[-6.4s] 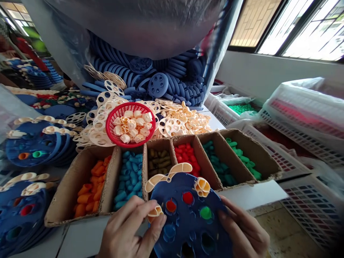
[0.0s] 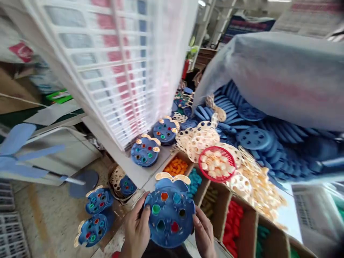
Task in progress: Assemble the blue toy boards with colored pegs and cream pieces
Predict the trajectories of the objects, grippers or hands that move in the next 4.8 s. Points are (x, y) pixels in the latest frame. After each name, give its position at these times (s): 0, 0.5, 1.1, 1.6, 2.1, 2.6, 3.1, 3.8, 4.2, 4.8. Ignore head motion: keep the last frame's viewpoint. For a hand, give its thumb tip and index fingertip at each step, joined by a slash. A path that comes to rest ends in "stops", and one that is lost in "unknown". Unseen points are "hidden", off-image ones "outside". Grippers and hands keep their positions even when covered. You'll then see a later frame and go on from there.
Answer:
blue round toy board: (169, 214) (219, 237) (215, 230) (225, 231) (233, 246) (223, 248) (217, 237) (232, 242) (230, 232) (225, 229)
small cream plastic piece: hidden hidden hidden (228, 162) (274, 240) (257, 243) (237, 239) (258, 250) (253, 234) (244, 229)
small cream plastic piece: hidden hidden hidden hidden hidden hidden hidden (254, 177) (236, 204) (233, 203)
left hand: (148, 205)/(149, 194) (204, 181)/(202, 184) (218, 164)/(224, 161) (226, 164)/(230, 161) (264, 243)/(279, 245) (254, 251)/(255, 243) (244, 197)/(241, 187) (230, 176)/(227, 171) (206, 199)/(216, 197) (203, 200)/(216, 197)
right hand: (194, 216)/(185, 206) (240, 238)/(228, 228) (238, 252)/(232, 241) (245, 254)/(241, 242) (247, 247)/(236, 231) (242, 253)/(226, 237) (237, 253)/(225, 236) outside/(240, 253) (249, 247)/(241, 235) (240, 243)/(236, 231)

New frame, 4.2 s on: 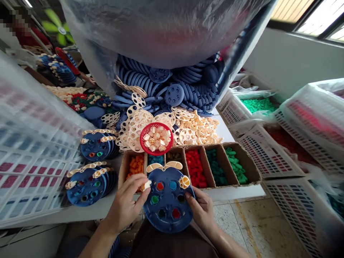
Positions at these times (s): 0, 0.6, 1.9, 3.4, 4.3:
blue round toy board: (168, 199) (167, 198) (77, 192) (78, 183) (70, 191)
small cream plastic piece: (184, 182) (181, 182) (87, 174) (90, 176) (84, 179)
small cream plastic piece: (146, 186) (147, 185) (44, 199) hidden (53, 185)
left hand: (146, 189)/(150, 181) (146, 190)/(152, 179) (55, 194)/(58, 188) (82, 178)/(77, 171) (157, 189)/(160, 184)
right hand: (186, 193)/(180, 189) (183, 194)/(178, 188) (153, 191)/(151, 192) (154, 193)/(155, 192) (176, 193)/(174, 191)

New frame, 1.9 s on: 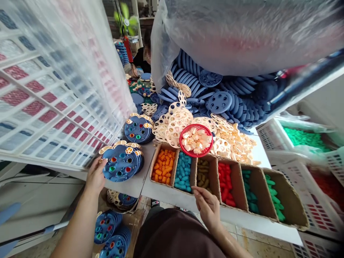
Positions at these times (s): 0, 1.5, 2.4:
blue round toy board: (119, 163) (121, 156) (124, 161)
small cream plastic piece: (129, 150) (130, 153) (135, 155)
small cream plastic piece: (104, 161) hidden (116, 151)
left hand: (106, 159)/(106, 154) (124, 153)/(120, 145) (194, 188)/(195, 185)
right hand: (195, 190)/(190, 190) (192, 192)/(188, 191) (211, 200)/(204, 197)

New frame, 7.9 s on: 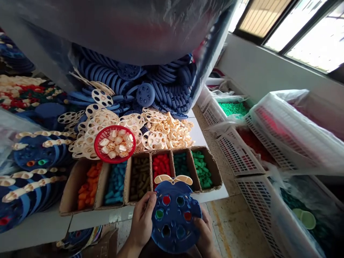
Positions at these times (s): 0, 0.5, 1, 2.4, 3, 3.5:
blue round toy board: (174, 216) (157, 221) (178, 185) (145, 180) (137, 186) (140, 185)
small cream plastic piece: hidden hidden (160, 144) (124, 163) (117, 168) (115, 175)
left hand: (156, 195)/(161, 200) (126, 207)/(141, 200) (164, 144)/(163, 147) (130, 165)/(125, 161) (122, 170)/(128, 160) (120, 175)/(131, 164)
right hand: (193, 213)/(187, 208) (178, 213)/(174, 212) (197, 183)/(189, 184) (163, 179)/(158, 182) (158, 183)/(153, 188) (164, 174)/(164, 163)

